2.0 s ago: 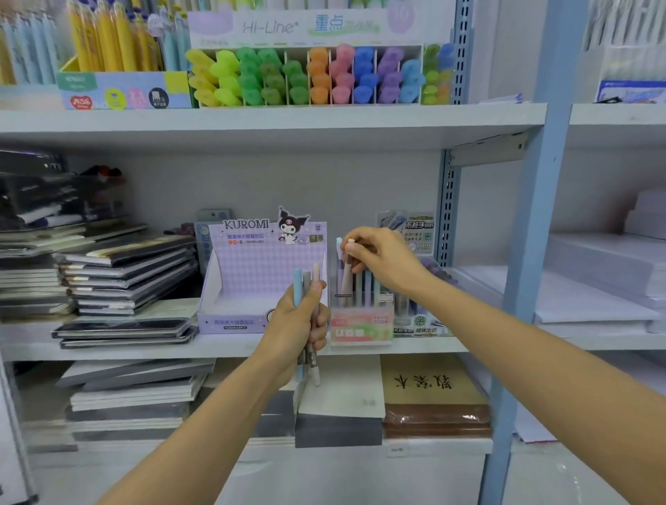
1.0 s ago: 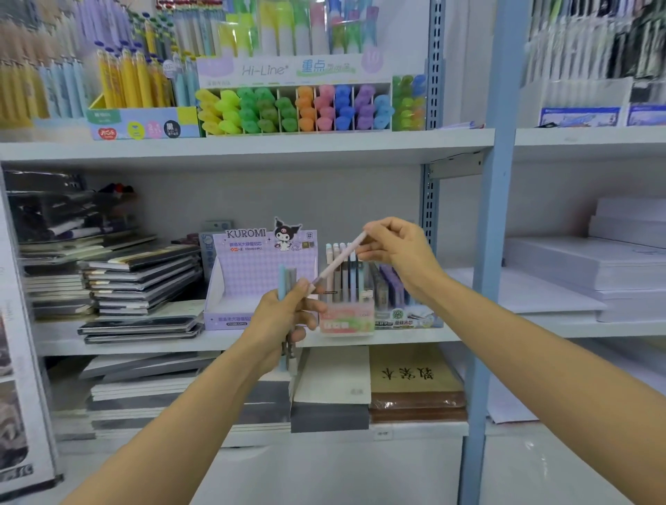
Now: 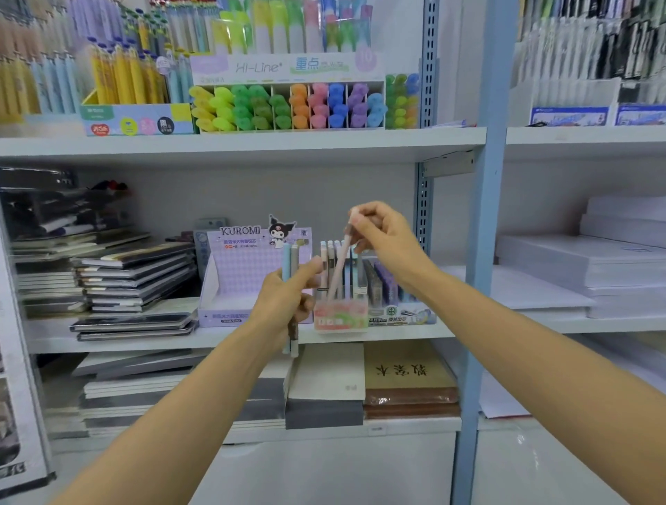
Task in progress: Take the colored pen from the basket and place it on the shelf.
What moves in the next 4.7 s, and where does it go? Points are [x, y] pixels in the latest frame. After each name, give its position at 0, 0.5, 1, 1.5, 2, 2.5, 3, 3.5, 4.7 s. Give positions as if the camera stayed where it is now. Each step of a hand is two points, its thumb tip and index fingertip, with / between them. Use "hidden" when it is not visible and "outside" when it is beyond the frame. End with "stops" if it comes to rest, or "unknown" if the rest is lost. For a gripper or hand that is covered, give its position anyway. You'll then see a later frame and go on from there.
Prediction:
pale pink pen: [339, 264] [331, 269] [327, 272] [330, 270] stops
gray pen: [295, 294] [296, 315] [304, 308] [318, 300] [331, 256] [346, 318] [351, 254] [348, 274] hidden
gray-green pen: hidden [291, 315] [297, 308] [308, 307] [273, 295] [299, 292] [301, 300] [297, 301] [339, 258]
light blue pen: [286, 278] [286, 306] [292, 308] [301, 303] [264, 295] [292, 282] [295, 300] [289, 296] [282, 304]
left hand: [318, 259]/[319, 274] [301, 282]/[315, 287] [306, 274]/[325, 278] [317, 272]/[337, 283] [294, 258]/[291, 260] [336, 274]/[334, 278] [306, 269]/[321, 270] [300, 270]/[317, 273] [310, 280]/[316, 285]
right hand: [354, 219]/[349, 218] [349, 237]/[347, 238] [334, 250]/[337, 248] [326, 254]/[321, 255] [371, 257]/[367, 259] [336, 257]/[322, 260] [378, 207]/[373, 210] [354, 239]/[352, 243] [367, 234]/[362, 233]

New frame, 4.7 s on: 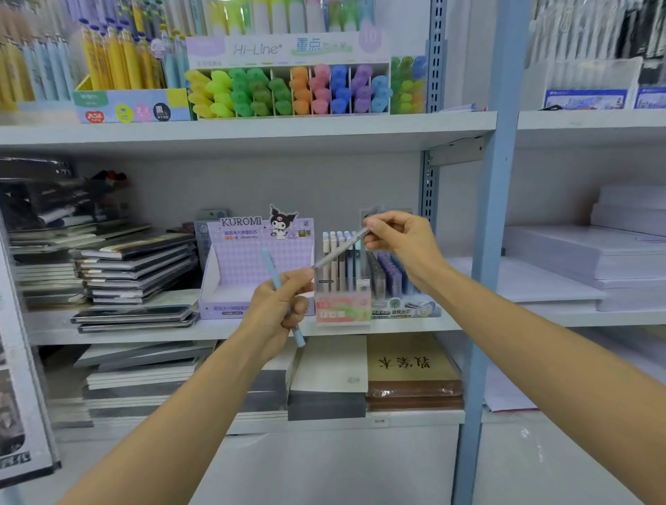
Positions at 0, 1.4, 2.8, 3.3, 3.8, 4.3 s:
gray-green pen: [340, 249] [360, 257] hidden hidden hidden hidden
light blue pen: [282, 296] [310, 288] [342, 262] [334, 273] [372, 241] [364, 258]
left hand: [310, 272]/[316, 277] [315, 281]/[323, 287] [332, 288]/[331, 280] [324, 253]/[336, 256] [344, 303]/[337, 265] [341, 312]/[335, 271]
right hand: [369, 225]/[364, 224] [370, 226]/[364, 226] [354, 243]/[353, 241] [345, 273]/[346, 273] [388, 212]/[384, 214] [363, 240]/[360, 242]

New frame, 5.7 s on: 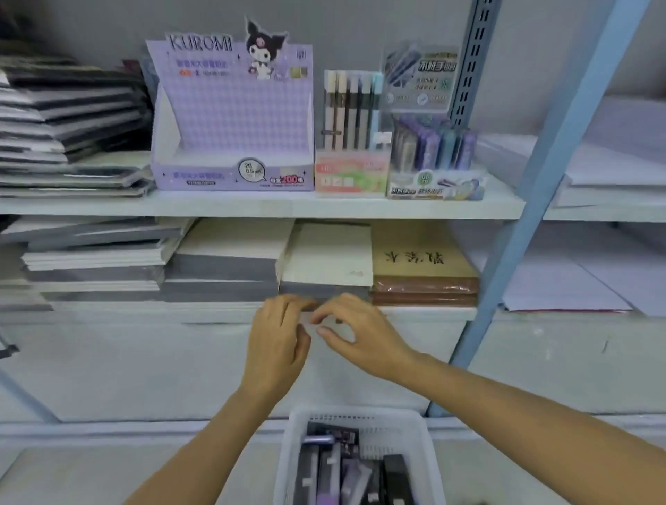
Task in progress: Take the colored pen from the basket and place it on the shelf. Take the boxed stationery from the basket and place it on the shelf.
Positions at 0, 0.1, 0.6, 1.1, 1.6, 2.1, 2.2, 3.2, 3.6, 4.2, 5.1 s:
small lavender tube: [318, 439] [318, 439] [316, 433] [316, 427] [274, 445] [276, 447] [276, 448] [284, 449] [297, 411] [324, 400] [338, 356]
black Kuromi lead box: [333, 431] [333, 431] [333, 431] [333, 431] [331, 435] [327, 442] [328, 446] [337, 443] [325, 398] [340, 407] [309, 316]
purple Kuromi lead box: [329, 474] [329, 474] [329, 474] [329, 474] [329, 474] [329, 474] [329, 474] [331, 475] [320, 446] [313, 456] [312, 393]
left hand: [298, 327]/[311, 305] [296, 379]/[310, 358] [289, 497]/[292, 451] [294, 438]/[294, 420] [282, 440]/[284, 445] [286, 444]/[287, 444] [286, 446]/[287, 444] [295, 447]/[294, 453] [327, 408]/[316, 410] [337, 416]/[312, 418] [334, 342]/[315, 334]
right hand: [319, 326]/[313, 318] [321, 372]/[315, 368] [326, 443]/[324, 426] [324, 441]/[324, 433] [342, 447]/[344, 426] [335, 446]/[337, 431] [335, 453]/[338, 439] [331, 447]/[339, 432] [325, 403]/[319, 395] [338, 377]/[336, 374] [344, 363]/[335, 353]

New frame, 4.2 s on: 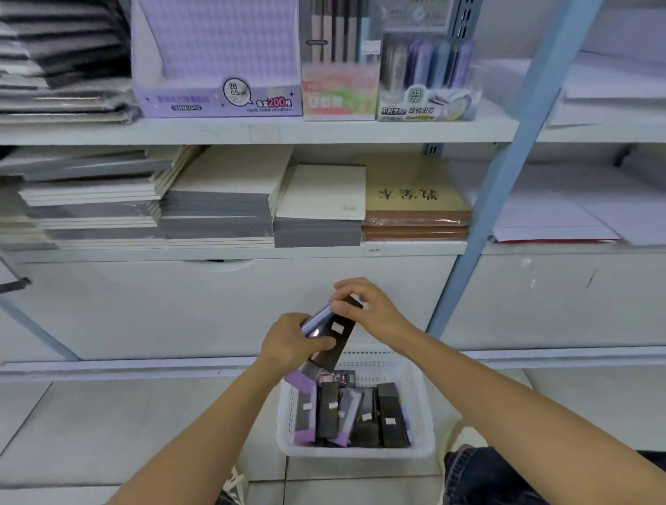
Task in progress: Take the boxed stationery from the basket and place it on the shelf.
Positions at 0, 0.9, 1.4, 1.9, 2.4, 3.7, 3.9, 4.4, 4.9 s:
small lavender tube: [317, 320] [325, 269] [361, 205] [472, 27] [453, 53] hidden hidden hidden hidden
black Kuromi lead box: [335, 335] [303, 250] [343, 178] [358, 61] [370, 58] [258, 19] outside [188, 25] [155, 22]
purple Kuromi lead box: [309, 370] [305, 314] [328, 247] [348, 125] [354, 113] [206, 83] [138, 86] [111, 96] [64, 79]
left hand: [331, 340]/[308, 340] [325, 268]/[308, 262] [362, 199]/[338, 186] [374, 88]/[358, 79] [380, 82]/[355, 75] [239, 14]/[259, 52] [168, 70]/[180, 69] [142, 86]/[153, 83] [94, 64]/[109, 59]
right hand: [331, 304]/[329, 302] [335, 286]/[326, 278] [358, 187]/[356, 178] [484, 9]/outside [452, 49]/[453, 30] [284, 6]/outside outside [197, 12]/outside [160, 10]/outside

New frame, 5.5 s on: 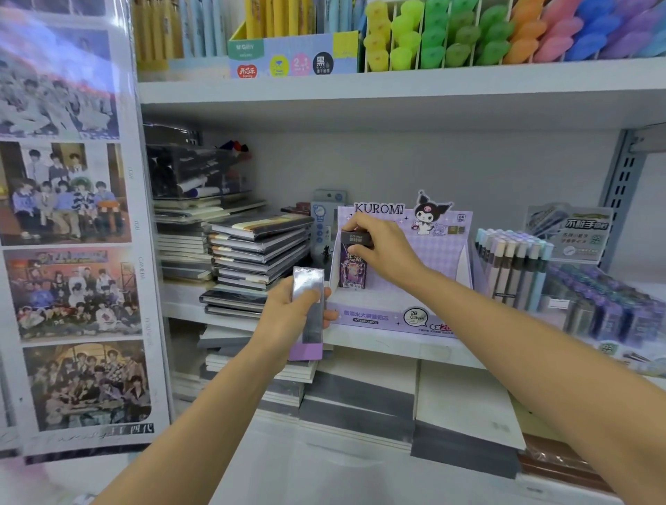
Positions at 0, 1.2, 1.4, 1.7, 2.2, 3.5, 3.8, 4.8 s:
purple Kuromi lead box: [307, 313] [342, 285] [350, 272] [361, 280] [412, 241] [390, 271] [397, 282] [397, 282]
left hand: [317, 288]/[324, 282] [323, 285]/[321, 281] [305, 246]/[331, 267] [353, 278]/[364, 280] [379, 332]/[375, 288] [371, 354]/[374, 310] outside/[405, 478] outside
right hand: [350, 249]/[346, 232] [370, 266]/[361, 254] [381, 278]/[372, 269] [388, 278]/[378, 280] [426, 224]/[426, 212] [390, 273]/[386, 250] [419, 455]/[413, 459] outside

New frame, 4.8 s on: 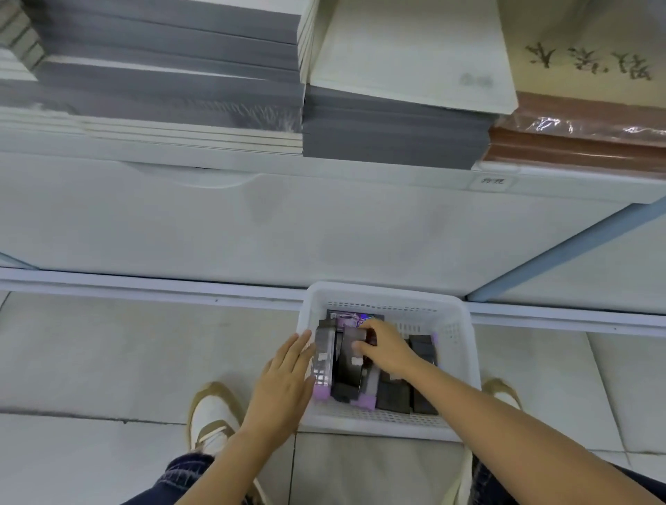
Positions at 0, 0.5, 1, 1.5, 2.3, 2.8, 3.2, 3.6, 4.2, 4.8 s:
pair of black lead boxes: [351, 363] [340, 348] [284, 361] [278, 360] [108, 380] hidden hidden hidden hidden hidden
purple Kuromi lead box: [324, 360] [324, 360] [326, 361] [330, 351] [284, 292] hidden hidden hidden hidden hidden
left hand: [313, 372]/[316, 336] [345, 345]/[339, 332] [299, 346]/[293, 344] [290, 339]/[288, 338] [226, 216]/[207, 231] unknown
right hand: [352, 341]/[356, 327] [341, 324]/[335, 314] [323, 352]/[336, 332] [333, 338]/[331, 333] [294, 315]/[295, 239] unknown

